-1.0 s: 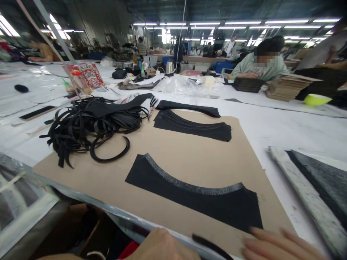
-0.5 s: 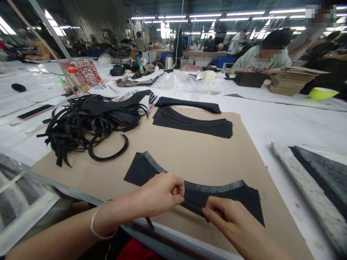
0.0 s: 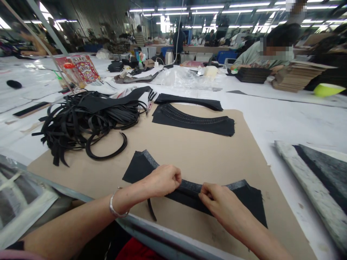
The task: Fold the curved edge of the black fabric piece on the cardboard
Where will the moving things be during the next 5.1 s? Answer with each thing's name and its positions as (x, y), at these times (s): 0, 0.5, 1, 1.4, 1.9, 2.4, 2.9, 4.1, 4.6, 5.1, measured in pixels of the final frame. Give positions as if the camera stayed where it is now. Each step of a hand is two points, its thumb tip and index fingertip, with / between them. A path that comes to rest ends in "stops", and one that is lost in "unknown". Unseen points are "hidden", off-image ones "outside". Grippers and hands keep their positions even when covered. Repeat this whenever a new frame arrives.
thin black strip: (179, 189) (181, 190) (184, 187) stops
left hand: (175, 183)/(180, 187) (178, 187)/(180, 187) (180, 183)/(183, 186) (180, 182)/(183, 187) (180, 180)/(182, 186) (182, 179)/(182, 186) (181, 179)/(182, 186) (189, 196)/(204, 193) (193, 198)/(207, 195) (198, 201)/(215, 194)
right hand: (204, 194)/(205, 204) (206, 194)/(207, 203) (207, 189)/(208, 199) (206, 188)/(207, 198) (205, 187)/(207, 197) (206, 187)/(207, 197) (207, 187)/(207, 196) (222, 190)/(229, 195) (231, 192)/(232, 195) (230, 190)/(232, 192)

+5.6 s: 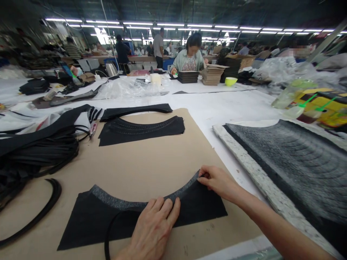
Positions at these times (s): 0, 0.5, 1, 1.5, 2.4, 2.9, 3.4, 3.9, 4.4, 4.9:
thin black strip: (147, 210) (148, 209) (149, 208) (160, 209) (145, 210) (147, 207) (147, 207) (144, 209) (145, 207) (141, 209)
left hand: (164, 219)/(180, 200) (162, 222)/(180, 200) (165, 221)/(180, 199) (165, 226)/(168, 207) (111, 208)/(113, 204) (107, 206)/(112, 205) (111, 205)/(111, 202) (98, 203)/(99, 198) (94, 199)/(97, 196) (96, 198)/(94, 192)
right hand: (201, 178)/(201, 180) (201, 178)/(200, 181) (199, 176)/(201, 175) (194, 178)/(199, 174) (156, 217)/(141, 210) (158, 213)/(142, 210) (156, 214)/(140, 210) (132, 220)/(113, 210) (134, 221)/(115, 210) (120, 218)/(100, 207)

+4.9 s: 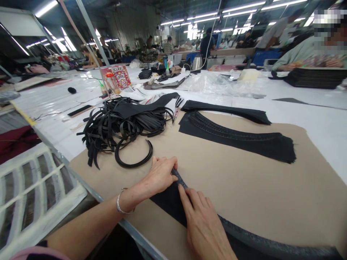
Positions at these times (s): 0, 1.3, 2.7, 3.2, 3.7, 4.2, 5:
black fabric piece with curved glued edge: (222, 237) (222, 237) (210, 227) (210, 226) (209, 223) (206, 219) (205, 218)
thin black strip: (223, 226) (214, 220) hidden hidden hidden hidden hidden
left hand: (177, 177)/(177, 171) (167, 179)/(176, 177) (172, 172)/(174, 175) (164, 172)/(173, 176) (158, 178)/(169, 176) (158, 180)/(169, 174) (159, 181)/(168, 175)
right hand: (195, 213)/(180, 189) (187, 204)/(177, 184) (181, 183)/(175, 182) (183, 192)/(175, 181) (181, 186)/(173, 172) (179, 183)/(170, 172) (176, 182)/(166, 170)

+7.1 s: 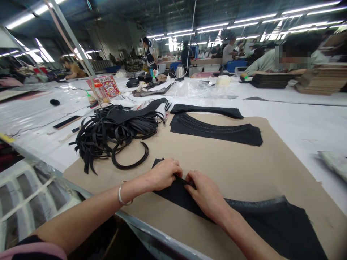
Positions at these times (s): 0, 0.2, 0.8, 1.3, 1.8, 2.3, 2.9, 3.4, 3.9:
black fabric piece with curved glued edge: (218, 213) (218, 213) (220, 213) (222, 214) (222, 214) (222, 215) (224, 218) (225, 219) (217, 223)
left hand: (175, 176)/(181, 180) (175, 176)/(183, 182) (175, 178)/(185, 186) (175, 183)/(190, 188) (181, 186)/(196, 187) (179, 195)/(196, 191) (186, 202)/(206, 197) (206, 209)/(221, 206) (199, 212)/(212, 211)
right hand: (189, 185)/(188, 185) (190, 184)/(186, 185) (195, 190)/(191, 191) (204, 194)/(198, 197) (206, 196)/(200, 200) (205, 197)/(201, 200) (218, 204)/(215, 209) (225, 207)/(223, 214) (229, 215)/(228, 220)

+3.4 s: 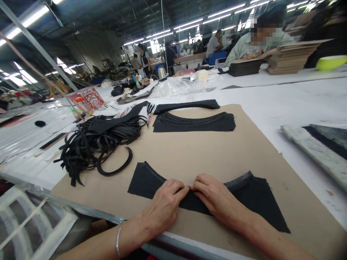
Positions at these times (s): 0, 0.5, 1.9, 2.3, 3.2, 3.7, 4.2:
black fabric piece with curved glued edge: (195, 201) (188, 205) (191, 206) (190, 207) (192, 209) stops
left hand: (179, 196)/(192, 190) (172, 199)/(184, 196) (195, 200)/(207, 198) (189, 216)/(204, 207) (203, 215)/(216, 201) (207, 214)/(222, 204) (211, 213)/(227, 200)
right hand: (195, 190)/(194, 197) (199, 196)/(197, 201) (212, 200)/(212, 205) (212, 203)/(215, 207) (231, 208)/(234, 212) (234, 207)/(234, 210) (239, 208)/(239, 211)

